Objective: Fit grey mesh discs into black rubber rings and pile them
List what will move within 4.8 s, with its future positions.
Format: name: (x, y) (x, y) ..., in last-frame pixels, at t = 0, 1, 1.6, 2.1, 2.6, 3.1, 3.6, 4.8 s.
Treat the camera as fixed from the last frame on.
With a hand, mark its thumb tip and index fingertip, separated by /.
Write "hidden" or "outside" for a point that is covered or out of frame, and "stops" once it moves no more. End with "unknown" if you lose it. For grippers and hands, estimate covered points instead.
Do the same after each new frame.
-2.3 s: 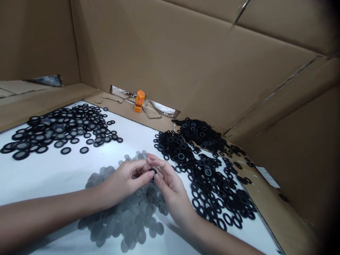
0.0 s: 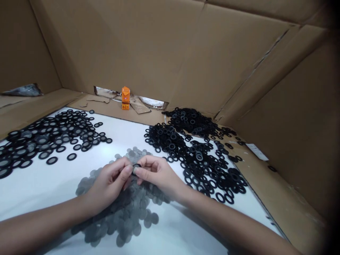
black rubber ring: (137, 169) (138, 163) (136, 165) (136, 165) (136, 167) (136, 166) (138, 161) (136, 167)
grey mesh disc: (137, 170) (138, 161) (135, 164) (136, 166) (136, 169) (136, 168) (138, 162) (135, 167)
left hand: (132, 166)/(125, 182) (136, 165)/(127, 176) (131, 164)/(127, 183) (132, 164)/(130, 177) (132, 166)/(130, 173) (129, 165)/(127, 174) (130, 161)/(128, 167) (133, 162)/(125, 176)
right hand: (135, 171)/(137, 173) (140, 160)/(140, 164) (137, 163)/(137, 168) (135, 164)/(138, 171) (135, 169)/(138, 171) (134, 168)/(134, 167) (138, 160)/(140, 165) (133, 166)/(134, 172)

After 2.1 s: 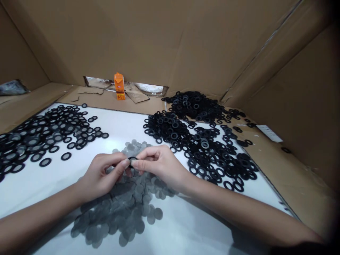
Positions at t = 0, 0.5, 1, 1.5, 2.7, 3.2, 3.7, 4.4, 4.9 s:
left hand: (128, 161)/(128, 176) (129, 163)/(128, 171) (125, 163)/(124, 173) (126, 159)/(124, 165) (130, 159)/(122, 174) (131, 163)/(121, 177) (133, 163)/(125, 175) (127, 163)/(115, 178) (129, 160)/(117, 179)
right hand: (130, 163)/(135, 169) (131, 167)/(135, 169) (129, 167)/(130, 165) (133, 158)/(136, 163) (128, 165)/(131, 171) (129, 166)/(135, 167) (129, 169)/(135, 169) (128, 172)/(135, 173) (134, 167)/(136, 171)

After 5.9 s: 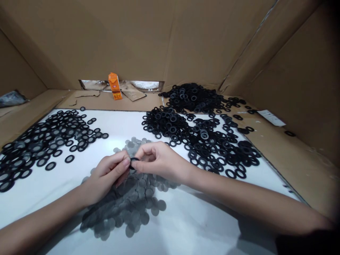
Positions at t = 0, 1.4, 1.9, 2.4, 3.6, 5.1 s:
left hand: (129, 158)/(122, 175) (129, 154)/(126, 169) (130, 161)/(119, 180) (130, 157)/(126, 177) (131, 155)/(126, 173) (126, 150)/(124, 169)
right hand: (130, 167)/(136, 166) (131, 159)/(132, 162) (133, 169)/(137, 171) (134, 165)/(140, 169) (129, 163)/(137, 165) (128, 157)/(134, 166)

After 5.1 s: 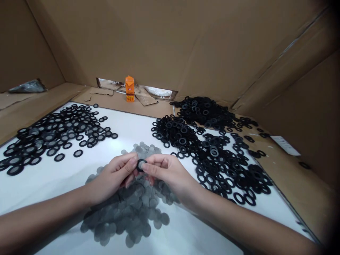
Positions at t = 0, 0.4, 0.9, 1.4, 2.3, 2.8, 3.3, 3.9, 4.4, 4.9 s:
black rubber ring: (142, 166) (145, 165) (143, 165) (143, 169) (143, 175) (146, 166) (143, 169) (142, 166) (143, 163) (142, 170)
grey mesh disc: (142, 166) (145, 165) (143, 166) (143, 171) (143, 175) (146, 167) (143, 170) (142, 166) (143, 163) (142, 170)
left hand: (138, 156)/(133, 175) (142, 161)/(133, 178) (138, 160)/(134, 174) (141, 166)/(133, 182) (143, 170)/(135, 180) (143, 163)/(135, 179) (140, 167)/(126, 179) (139, 159)/(126, 173) (139, 159)/(137, 170) (140, 165)/(136, 178)
right hand: (141, 163)/(145, 173) (144, 167)/(145, 170) (139, 164)/(141, 167) (136, 174)/(146, 176) (141, 177)/(146, 177) (140, 164)/(146, 169) (143, 171)/(149, 175) (138, 165)/(145, 174) (142, 161)/(147, 167) (138, 168)/(143, 176)

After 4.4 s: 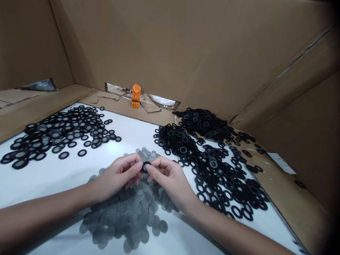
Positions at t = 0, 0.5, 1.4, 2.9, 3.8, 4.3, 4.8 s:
black rubber ring: (146, 167) (146, 173) (144, 165) (131, 149) hidden hidden hidden
grey mesh disc: (146, 167) (146, 173) (144, 165) (131, 149) hidden hidden hidden
left hand: (143, 163)/(140, 174) (144, 169)/(139, 182) (144, 170)/(145, 161) (135, 154)/(125, 150) (125, 146)/(129, 137) (138, 170)/(134, 170) (140, 173)/(141, 171)
right hand: (146, 166)/(150, 172) (143, 172)/(146, 179) (152, 155)/(148, 171) (168, 189)/(156, 191) (182, 149)/(171, 144) (184, 146)/(172, 142) (160, 156)/(153, 164)

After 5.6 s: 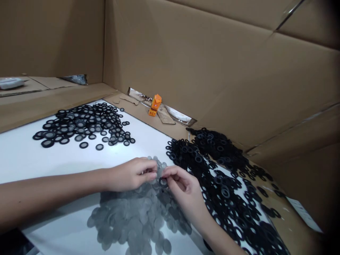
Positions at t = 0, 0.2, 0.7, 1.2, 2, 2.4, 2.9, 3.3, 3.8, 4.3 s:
black rubber ring: (164, 181) (162, 183) (162, 187) (160, 188) (160, 186) (159, 184) (159, 186) (162, 187) (164, 184) (161, 184)
grey mesh disc: (159, 172) (162, 174) (162, 186) (161, 185) (161, 184) (159, 182) (159, 185) (162, 187) (164, 184) (161, 184)
left hand: (157, 175)/(151, 180) (163, 182)/(155, 182) (165, 179)/(157, 191) (162, 181)/(148, 189) (162, 180)/(153, 188) (159, 178)/(151, 188) (158, 180)/(149, 186) (157, 182)/(150, 188) (164, 178)/(151, 189) (162, 176)/(149, 190)
right hand: (167, 175)/(163, 178) (167, 180)/(166, 169) (169, 187)/(174, 169) (157, 187)/(164, 187) (161, 181)/(158, 186) (157, 183)/(156, 188) (156, 188)/(159, 187) (156, 191)/(160, 191) (166, 182)/(160, 186) (163, 180)/(156, 187)

